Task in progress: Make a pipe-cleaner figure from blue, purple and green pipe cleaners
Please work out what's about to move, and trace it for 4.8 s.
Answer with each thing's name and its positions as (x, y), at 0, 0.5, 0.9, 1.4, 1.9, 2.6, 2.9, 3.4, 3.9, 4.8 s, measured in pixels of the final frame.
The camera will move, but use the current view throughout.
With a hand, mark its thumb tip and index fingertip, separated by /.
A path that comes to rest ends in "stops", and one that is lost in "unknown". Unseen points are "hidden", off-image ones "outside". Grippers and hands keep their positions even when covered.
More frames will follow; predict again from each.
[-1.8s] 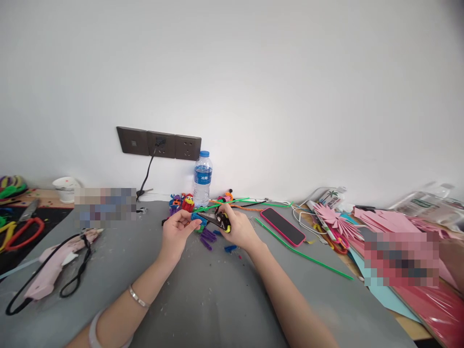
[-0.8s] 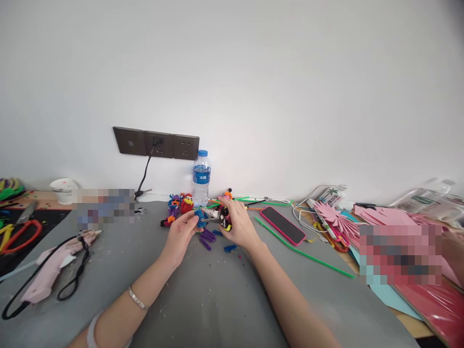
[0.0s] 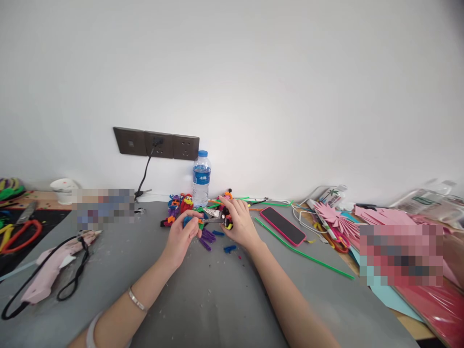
black and yellow pliers: (224, 217) (224, 217) (224, 217) (224, 217) (224, 217) (240, 205) (259, 212) (255, 229) (248, 232) (257, 230)
blue and green pipe-cleaner figure: (191, 223) (191, 225) (191, 225) (190, 225) (190, 225) (192, 223) (196, 222) (203, 224) (197, 218) (194, 220)
left hand: (197, 216)/(200, 218) (201, 218)/(203, 222) (202, 219)/(202, 223) (201, 219)/(202, 222) (200, 220)/(200, 223) (200, 217)/(199, 221) (207, 220)/(205, 217) (208, 223)/(212, 218) (202, 217)/(206, 213) (198, 215)/(200, 211)
right hand: (223, 221)/(219, 197) (223, 222)/(219, 196) (223, 222)/(219, 197) (223, 222)/(218, 197) (223, 222)/(218, 197) (236, 208)/(242, 184) (249, 201)/(256, 194) (248, 218)/(255, 214) (244, 218)/(254, 217) (223, 226)/(223, 230)

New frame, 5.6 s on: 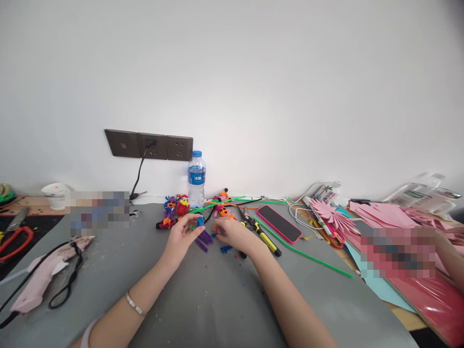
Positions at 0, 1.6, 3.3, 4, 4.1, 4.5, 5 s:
blue and green pipe-cleaner figure: (199, 222) (205, 233) (190, 217) stops
pink hot glue gun: (46, 272) (46, 272) (204, 196) (220, 224) (221, 224) (219, 228) (218, 228)
left hand: (204, 226)/(201, 218) (208, 235)/(204, 230) (193, 211)/(192, 206) (195, 217)/(191, 211) stops
right hand: (221, 236)/(215, 235) (79, 281)/(65, 271) (198, 209)/(200, 216) (219, 231)/(208, 233) (220, 231)/(208, 235) (217, 233)/(206, 241) (216, 234)/(207, 243)

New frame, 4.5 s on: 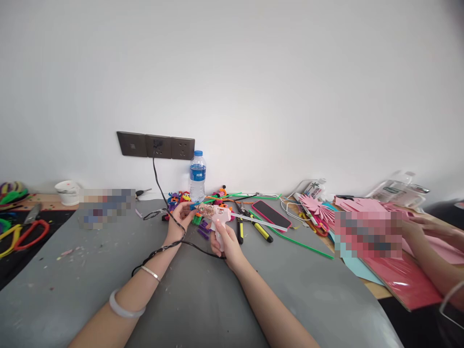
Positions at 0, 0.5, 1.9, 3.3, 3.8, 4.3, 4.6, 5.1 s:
pink hot glue gun: (219, 217) (218, 217) (221, 216) (223, 215) (221, 216) (211, 203) (151, 189) (100, 244)
right hand: (218, 220)/(208, 229) (217, 221)/(208, 230) (219, 219)/(213, 229) (222, 219)/(212, 225) (219, 219)/(211, 227) (212, 212)/(207, 212) (142, 203)/(157, 190) (103, 275)/(112, 227)

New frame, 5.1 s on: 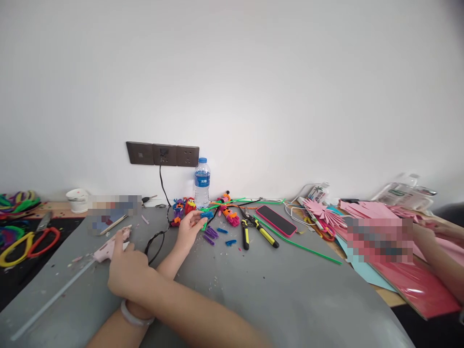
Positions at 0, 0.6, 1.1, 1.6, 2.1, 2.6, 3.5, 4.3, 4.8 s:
blue and green pipe-cleaner figure: (206, 218) (202, 214) (204, 215) (205, 216) (207, 217) (210, 218) (212, 220) (220, 229) (220, 230)
pink hot glue gun: (110, 249) (121, 249) stops
short blue pipe-cleaner piece: (223, 230) (222, 229) (222, 229) (224, 213) (225, 209) (225, 214) (225, 211) (219, 217) (222, 221)
left hand: (207, 218)/(204, 214) (202, 213)/(197, 210) (204, 214)/(200, 211) (207, 215)/(203, 213) (208, 217)/(204, 216) (211, 218)/(208, 217) (212, 220)/(211, 218) (219, 231)/(219, 227) (221, 232)/(221, 229)
right hand: (113, 280)/(121, 232) (212, 223)/(213, 227) (226, 230)/(223, 228) (224, 215)/(227, 218) (227, 211)/(227, 212) (225, 218)/(220, 211) (226, 209)/(227, 220) (221, 214)/(218, 219) (221, 220)/(223, 222)

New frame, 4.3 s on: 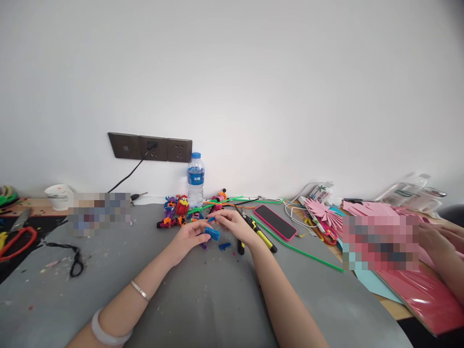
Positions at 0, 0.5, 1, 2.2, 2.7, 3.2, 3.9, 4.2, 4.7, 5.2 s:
blue and green pipe-cleaner figure: (212, 233) (212, 234) (209, 229) (207, 225) (203, 222) stops
short blue pipe-cleaner piece: (211, 219) (214, 225) (230, 201) (221, 207) (216, 210) (209, 218) (208, 223) stops
left hand: (211, 235)/(212, 231) (212, 236)/(213, 233) (209, 230)/(210, 226) (207, 226)/(205, 225) (204, 223)/(200, 222) stops
right hand: (214, 216)/(211, 221) (213, 224)/(215, 226) (229, 204)/(229, 207) (221, 208)/(220, 210) (217, 211)/(218, 214) (209, 218)/(211, 221) (208, 218)/(210, 221) stops

